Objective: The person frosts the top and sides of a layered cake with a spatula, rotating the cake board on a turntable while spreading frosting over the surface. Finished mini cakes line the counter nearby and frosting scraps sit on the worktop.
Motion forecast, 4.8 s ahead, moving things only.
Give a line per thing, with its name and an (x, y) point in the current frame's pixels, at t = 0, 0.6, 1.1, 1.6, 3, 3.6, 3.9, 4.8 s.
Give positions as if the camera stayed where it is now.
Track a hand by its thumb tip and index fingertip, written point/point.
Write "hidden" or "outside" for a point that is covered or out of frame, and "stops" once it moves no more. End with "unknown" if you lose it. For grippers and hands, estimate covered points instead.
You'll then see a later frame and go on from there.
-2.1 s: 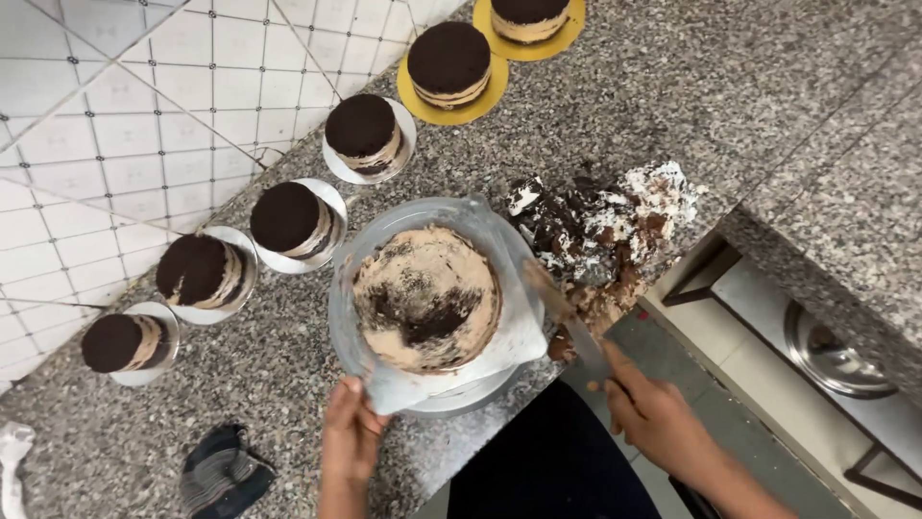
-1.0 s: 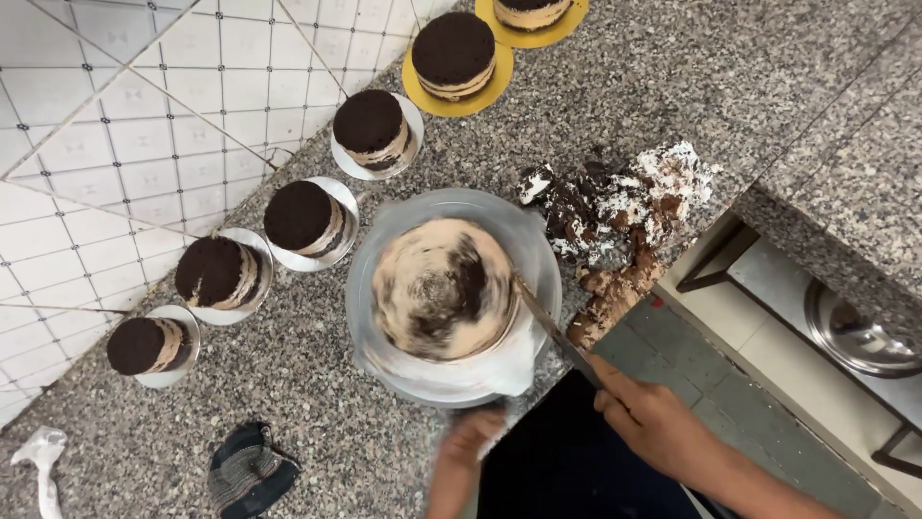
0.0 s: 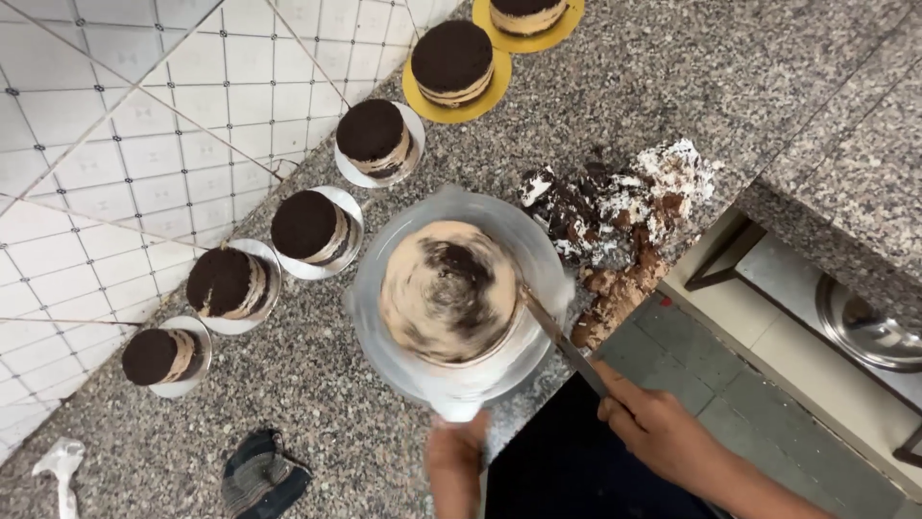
long metal spatula with black handle: (573, 355) (579, 365) (602, 355) (457, 334) (356, 332) (346, 307) (373, 323) (429, 335)
large frosted cake on square silver board: (449, 293) (453, 295) (463, 292) (463, 279) (453, 295) (436, 314) (436, 311) (438, 305)
round grey cake turntable: (460, 300) (465, 304) (467, 300) (462, 297) (453, 310) (437, 324) stops
left hand: (395, 434)/(418, 432) (455, 423)/(471, 412) (455, 413)/(463, 394) (502, 391)/(507, 368) (494, 399)/(501, 382) (467, 410)/(467, 392) (460, 406)/(464, 393) (419, 407)/(421, 381)
right hand: (611, 409)/(592, 357) (610, 419)/(593, 366) (668, 424)/(640, 365) (473, 378)/(434, 370) (392, 361)/(375, 353) (401, 354)/(387, 356) (413, 358)/(400, 362) (450, 371)/(434, 365)

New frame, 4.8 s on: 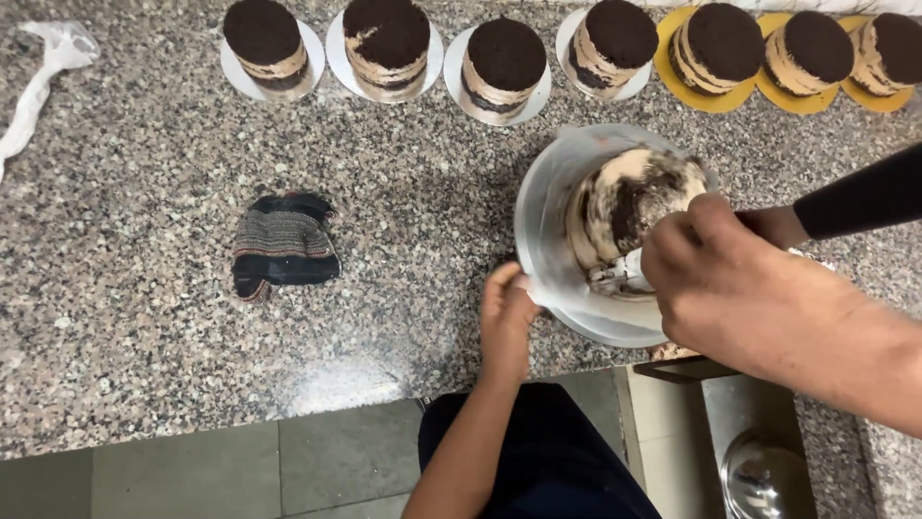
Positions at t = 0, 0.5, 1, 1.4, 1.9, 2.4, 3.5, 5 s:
long metal spatula with black handle: (771, 231) (816, 261) (796, 373) (627, 380) (618, 471) (598, 427) (591, 302) (593, 294)
large frosted cake on square silver board: (635, 223) (646, 228) (618, 237) (510, 242) (447, 220) (437, 226) (465, 259) (477, 264)
round grey cake turntable: (622, 238) (627, 239) (606, 243) (517, 253) (459, 232) (448, 238) (462, 262) (476, 266)
left hand: (532, 286)/(529, 269) (533, 280)/(538, 270) (521, 288)/(515, 279) (433, 296)/(432, 281) (393, 309)/(395, 293) (388, 322)/(389, 309) (422, 343)/(417, 331) (387, 330)/(395, 316)
right hand: (736, 274)/(734, 257) (782, 326)/(746, 301) (783, 415)/(807, 372) (617, 415)/(643, 386) (624, 511)/(631, 479) (605, 428)/(592, 442) (593, 373)/(602, 323) (636, 354)/(614, 305)

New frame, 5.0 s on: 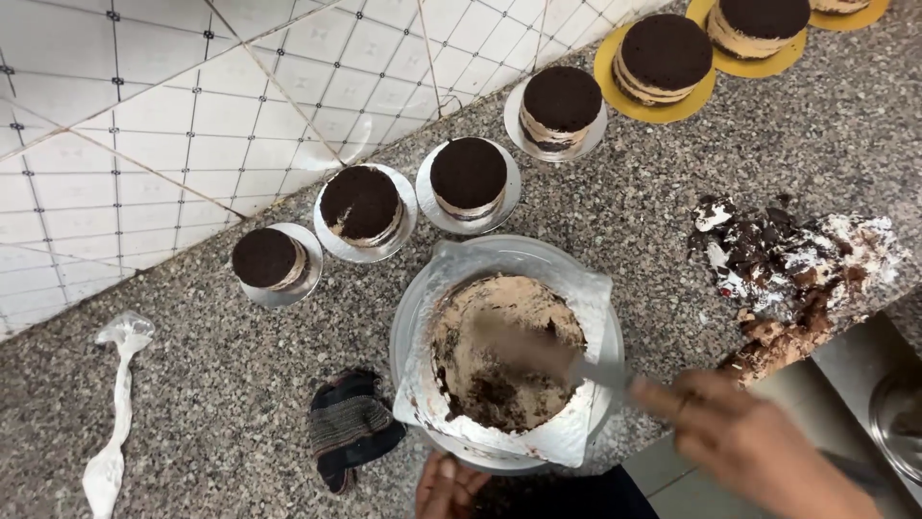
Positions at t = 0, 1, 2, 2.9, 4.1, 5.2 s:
long metal spatula with black handle: (612, 378) (603, 365) (606, 425) (600, 411) (612, 439) (609, 444)
large frosted cake on square silver board: (507, 353) (505, 349) (500, 346) (492, 350) (479, 354) hidden
round grey cake turntable: (507, 356) (506, 351) (503, 353) (493, 354) (481, 357) hidden
left hand: (451, 458)/(455, 434) (465, 458)/(462, 427) (459, 460)/(457, 435) (398, 423)/(403, 407) (370, 446)/(397, 445) unknown
right hand: (678, 426)/(635, 386) (666, 401)/(624, 365) (671, 436)/(616, 399) (667, 458)/(624, 421) (657, 513)/(639, 465) (654, 517)/(634, 466)

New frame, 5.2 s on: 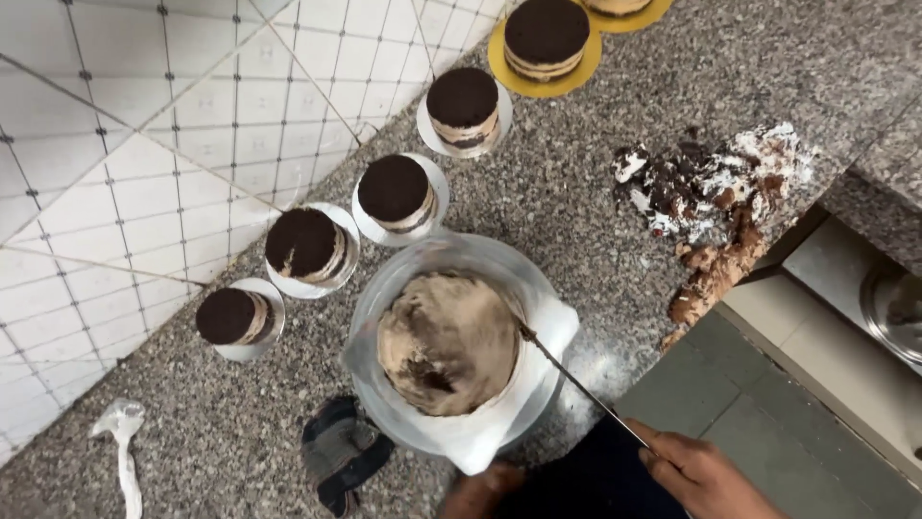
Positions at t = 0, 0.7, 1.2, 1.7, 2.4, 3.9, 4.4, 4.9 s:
long metal spatula with black handle: (598, 404) (603, 405) (613, 408) (613, 420) (713, 404) (751, 361) (750, 271) (765, 335)
right hand: (655, 462)/(626, 419) (646, 458)/(629, 429) (644, 455)/(659, 479) (642, 465)/(651, 482) (713, 442)/(708, 449) (773, 383)/(758, 355) (755, 280)/(746, 304) (770, 346)/(771, 374)

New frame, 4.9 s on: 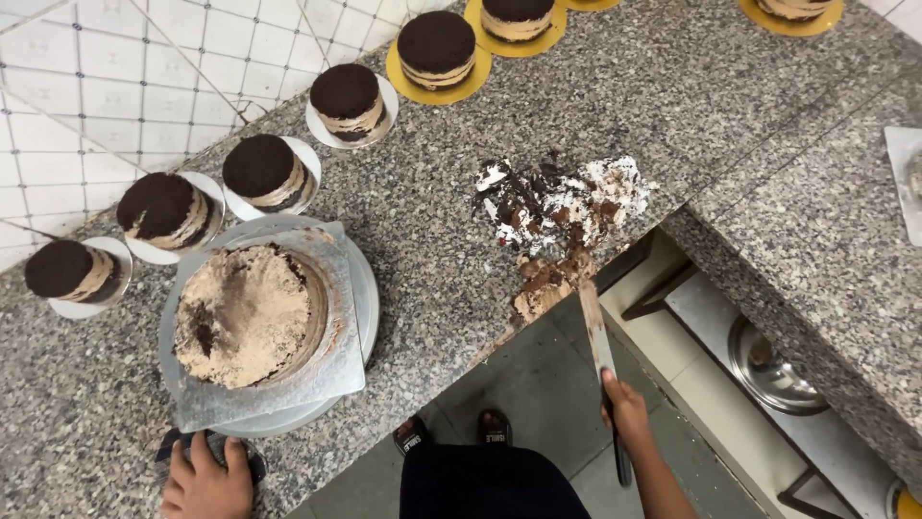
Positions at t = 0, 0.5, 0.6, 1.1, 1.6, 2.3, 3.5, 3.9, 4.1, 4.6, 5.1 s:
long metal spatula with black handle: (604, 360) (676, 307) (663, 328) (621, 258) (644, 360) (643, 293) outside (348, 436) (487, 301) (426, 336) (413, 351)
large frosted cake on square silver board: (249, 317) (249, 317) (249, 317) (249, 317) (249, 317) (249, 317) (249, 317) (249, 317) (249, 317) (281, 306) (276, 313)
round grey cake turntable: (269, 326) (269, 326) (269, 326) (269, 326) (269, 326) (269, 326) (269, 326) (269, 326) (269, 326) (294, 318) (291, 323)
dark striped cloth: (210, 453) (210, 453) (210, 453) (210, 453) (214, 449) (215, 452) outside (152, 434) (140, 436) (156, 435) (156, 435)
left hand: (237, 435)/(199, 428) (232, 433)/(195, 432) (233, 432)/(197, 432) (232, 437)/(187, 442) (238, 434)/(191, 435) (247, 444)/(200, 454) outside (105, 442)/(47, 462) (128, 379)/(112, 374) (289, 427)/(294, 414) (322, 465)/(336, 451)
right hand: (605, 371)/(605, 398) (676, 329)/(693, 321) (668, 352)/(684, 339) (608, 298)/(629, 265) (658, 399)/(654, 360) (645, 298)/(636, 321) outside (418, 461)/(421, 448) (456, 374)/(468, 349) (437, 384)/(438, 339) (428, 391)/(417, 346)

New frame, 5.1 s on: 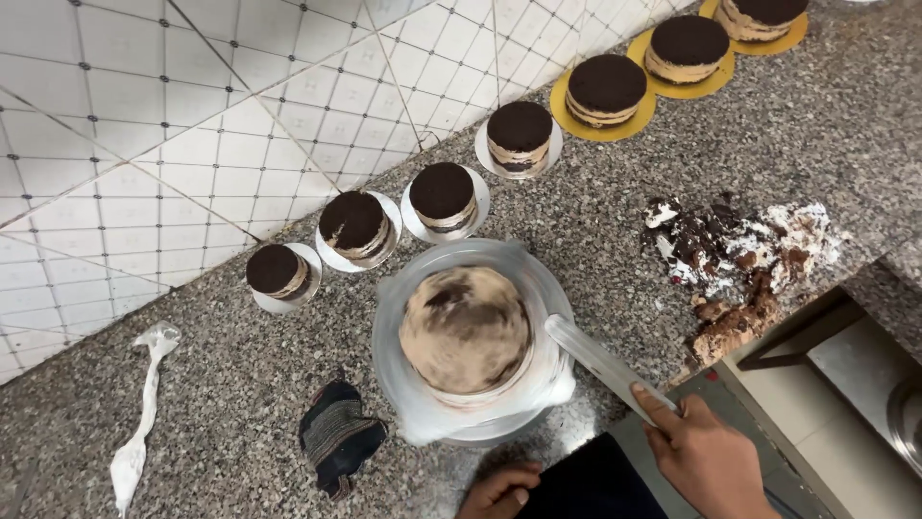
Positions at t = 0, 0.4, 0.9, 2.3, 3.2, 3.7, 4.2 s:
long metal spatula with black handle: (630, 386) (624, 385) (627, 389) (627, 404) (624, 403) (642, 429) (697, 432)
dark striped cloth: (340, 435) (340, 435) (340, 435) (340, 435) (340, 435) (340, 435) (348, 407)
left hand: (503, 485)/(513, 473) (493, 481)/(506, 462) (458, 461)/(465, 440) (454, 472)/(454, 433) (434, 456)/(437, 410) unknown
right hand: (649, 430)/(635, 382) (651, 429)/(630, 383) (655, 434)/(633, 387) (656, 444)/(630, 404) (659, 448)/(632, 410) (690, 476)/(665, 434) (715, 444)/(710, 468)

